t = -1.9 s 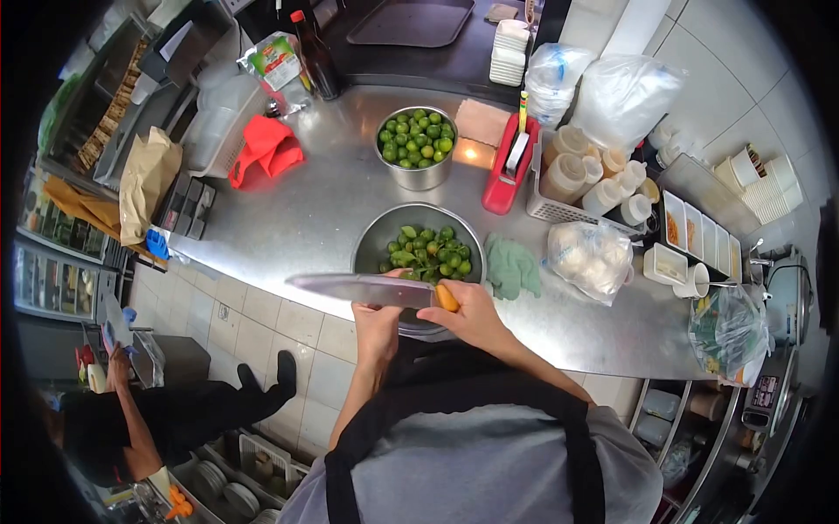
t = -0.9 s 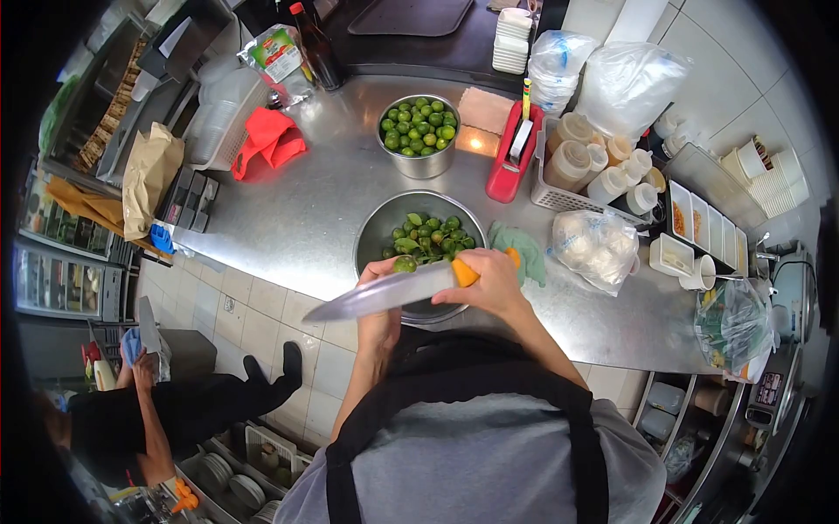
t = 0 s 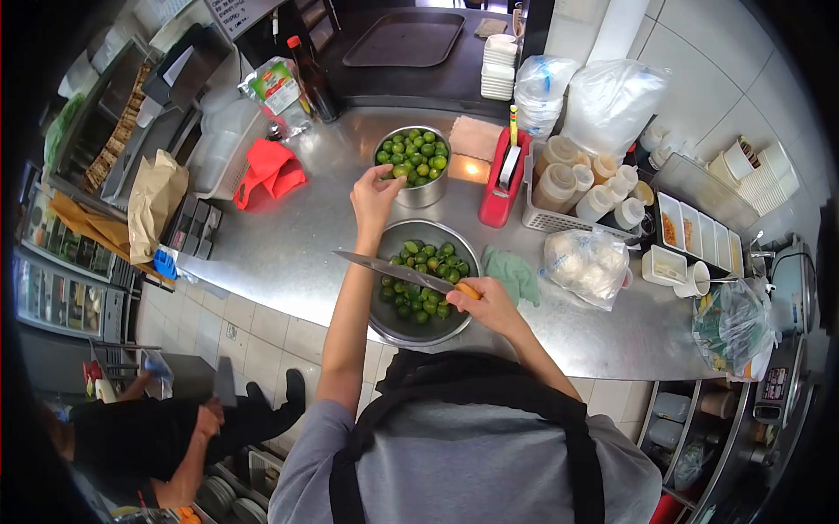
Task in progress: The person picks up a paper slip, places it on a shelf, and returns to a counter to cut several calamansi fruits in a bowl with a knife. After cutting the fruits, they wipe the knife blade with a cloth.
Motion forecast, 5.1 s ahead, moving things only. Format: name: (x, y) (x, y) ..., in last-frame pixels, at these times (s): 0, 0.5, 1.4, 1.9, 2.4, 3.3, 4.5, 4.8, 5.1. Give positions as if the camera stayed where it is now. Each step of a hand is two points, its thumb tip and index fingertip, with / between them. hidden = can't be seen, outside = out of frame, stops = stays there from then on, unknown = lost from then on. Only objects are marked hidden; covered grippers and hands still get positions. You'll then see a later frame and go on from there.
orange-handled knife: (419, 278) (415, 269) (404, 308) (401, 308) (427, 287) (406, 312) (428, 255) (418, 266) (419, 262)
left hand: (402, 181)/(392, 171) (390, 299)/(390, 289) (390, 297)/(397, 283) (401, 299)/(397, 281) (401, 294)/(397, 283) (400, 294)/(407, 284) (407, 264)/(403, 257) (424, 322)/(410, 313) (412, 306)/(409, 296)
right hand: (443, 296)/(463, 305) (446, 291)/(459, 305) (425, 324)/(461, 307) (421, 326)/(455, 304) (431, 297)/(448, 317) (427, 324)/(461, 297) (460, 278)/(473, 303) (447, 287)/(464, 307) (448, 288)/(468, 302)

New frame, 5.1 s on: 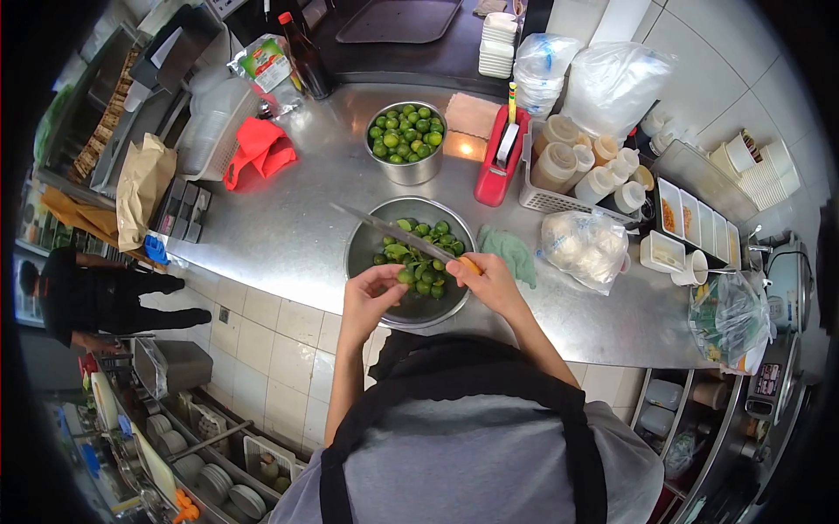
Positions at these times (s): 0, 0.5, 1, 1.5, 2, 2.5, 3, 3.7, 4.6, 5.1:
orange-handled knife: (413, 241) (400, 285) (401, 302) (409, 288) (417, 254) (430, 243) (406, 240) (394, 291) (400, 297) (417, 245)
calamansi fruit: (405, 276) (400, 265) (404, 272) (407, 271) (388, 134) hidden hidden hidden hidden hidden
calamansi fruit: hidden hidden hidden hidden hidden hidden hidden (401, 268) (407, 270) (394, 166)
left hand: (405, 287)/(402, 277) (389, 273)/(395, 257) (393, 280)/(394, 267) (393, 278)/(397, 268) (387, 136)/(379, 127) (371, 178)/(374, 162) (377, 276)/(376, 264) (385, 272)/(395, 257) (394, 274)/(401, 265) (395, 175)/(387, 161)
right hand: (443, 268)/(463, 283) (420, 304)/(458, 283) (422, 317)/(451, 280) (434, 304)/(461, 273) (438, 273)/(456, 278) (447, 262)/(457, 280) (443, 268)/(455, 289) (416, 308)/(451, 286) (420, 309)/(454, 279) (443, 268)/(456, 285)

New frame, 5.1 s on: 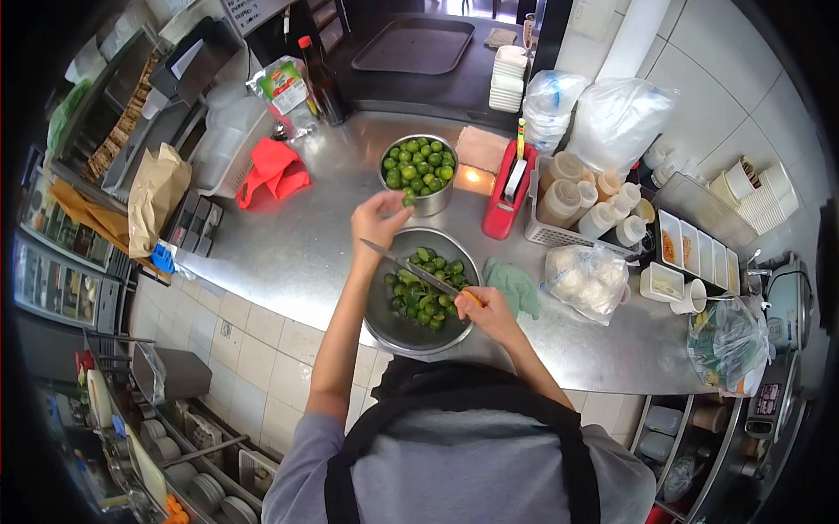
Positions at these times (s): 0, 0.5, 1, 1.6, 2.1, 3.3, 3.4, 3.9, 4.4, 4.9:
orange-handled knife: (427, 276) (428, 271) (422, 279) (412, 305) (411, 314) (426, 312) (419, 316) (426, 313) (424, 293) (430, 272)
calamansi fruit: hidden hidden hidden (417, 292) (415, 295) (406, 299) (411, 299) (413, 304) (393, 160) hidden
left hand: (409, 208)/(402, 194) (396, 249)/(397, 236) (424, 315)/(432, 301) (409, 303)/(411, 283) (401, 301)/(407, 288) (397, 306)/(397, 294) (401, 305)/(402, 295) (404, 308)/(406, 301) (392, 164)/(383, 156) (389, 256)/(391, 249)
right hand: (452, 300)/(463, 315) (455, 295)/(469, 312) (451, 302)/(466, 317) (438, 320)/(466, 320) (428, 333)/(465, 314) (442, 329)/(474, 306) (438, 333)/(468, 307) (443, 327)/(477, 306) (448, 310)/(475, 311) (457, 296)/(467, 315)

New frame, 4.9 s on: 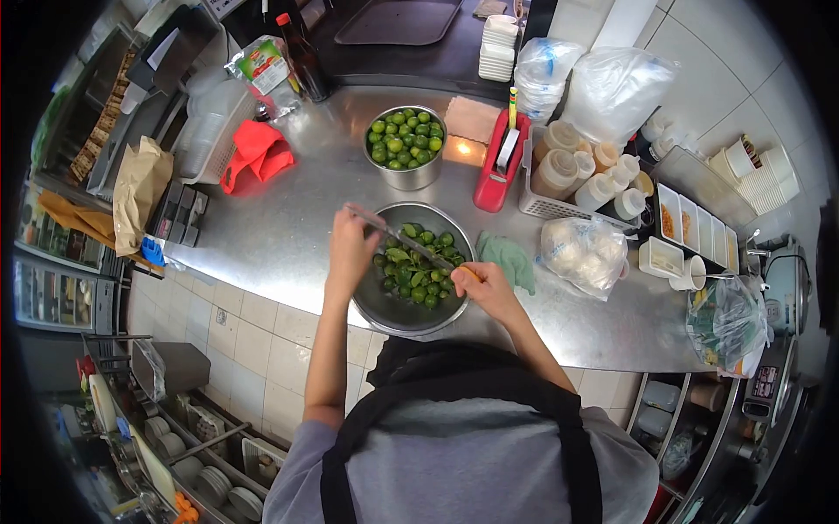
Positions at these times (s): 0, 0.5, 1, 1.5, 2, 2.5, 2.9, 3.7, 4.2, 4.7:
orange-handled knife: (419, 249) (415, 257) (404, 267) (403, 265) (395, 284) (389, 299) (390, 296) (401, 301) (413, 292) (419, 262)
calamansi fruit: hidden hidden hidden (401, 278) (399, 276) (395, 279) (402, 276) (397, 279) (402, 279) (380, 144)
left hand: (376, 234)/(378, 226) (388, 285)/(383, 274) (389, 290)/(389, 270) (401, 289)/(397, 275) (397, 290)/(390, 266) (388, 287)/(388, 272) (396, 290)/(389, 272) (391, 286)/(389, 273) (388, 285)/(395, 276) (383, 150)/(371, 142)
right hand: (448, 273)/(460, 293) (443, 279)/(456, 295) (434, 284)/(458, 294) (434, 286)/(461, 296) (427, 298)/(452, 310) (413, 315)/(447, 297) (410, 314)/(448, 297) (423, 316)/(452, 287) (433, 308)/(466, 285) (448, 284)/(467, 290)

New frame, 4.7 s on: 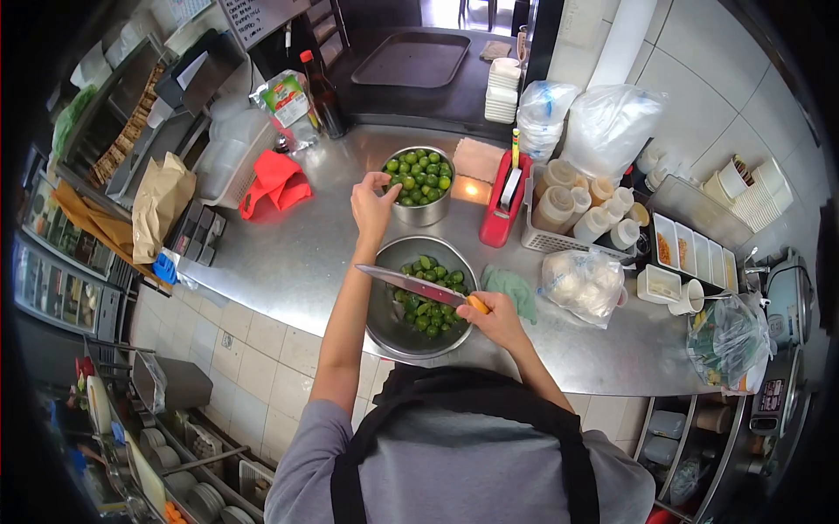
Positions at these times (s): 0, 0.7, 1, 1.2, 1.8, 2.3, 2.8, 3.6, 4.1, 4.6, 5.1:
orange-handled knife: (429, 290) (423, 282) (423, 280) (424, 295) (405, 319) (424, 291) (406, 318) (407, 331) (411, 329) (425, 296) (449, 286)
calamansi fruit: hidden hidden (400, 282) (399, 292) (411, 301) (412, 301) (413, 299) (410, 305) (415, 308) (383, 278) (400, 164)
left hand: (397, 187)/(386, 179) (386, 281)/(387, 274) (396, 291)/(396, 279) (399, 303)/(396, 285) (405, 310)/(401, 295) (412, 311)/(403, 295) (409, 315)/(399, 298) (402, 313)/(402, 299) (407, 314)/(406, 303) (383, 287)/(377, 275) (400, 171)/(396, 158)
right hand: (455, 309)/(472, 317) (450, 303)/(460, 326) (452, 302)/(462, 324) (442, 312)/(467, 319) (422, 337)/(460, 319) (440, 311)/(444, 340) (428, 335)/(459, 319) (428, 349)/(453, 315) (432, 343)/(457, 309) (452, 318)/(465, 330) (459, 314)/(467, 337)

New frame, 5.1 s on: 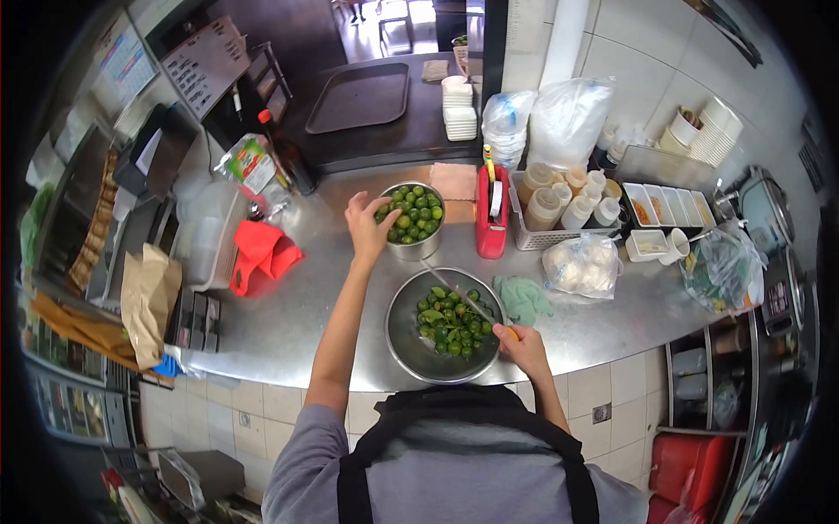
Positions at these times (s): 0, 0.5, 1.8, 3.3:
orange-handled knife: (475, 307) (481, 339) (509, 292) (528, 265)
steel cup of calamansi: (410, 220) (406, 218) (454, 155) (433, 159)
green cloth: (524, 299) (524, 299) (524, 299) (409, 218)
left hand: (394, 212)/(386, 200) (401, 243)/(396, 229) (453, 177)/(439, 165) (377, 203)/(413, 184)
right hand: (494, 328)/(503, 347) (480, 355)/(514, 371) (526, 324)/(503, 359) (522, 293)/(523, 308)

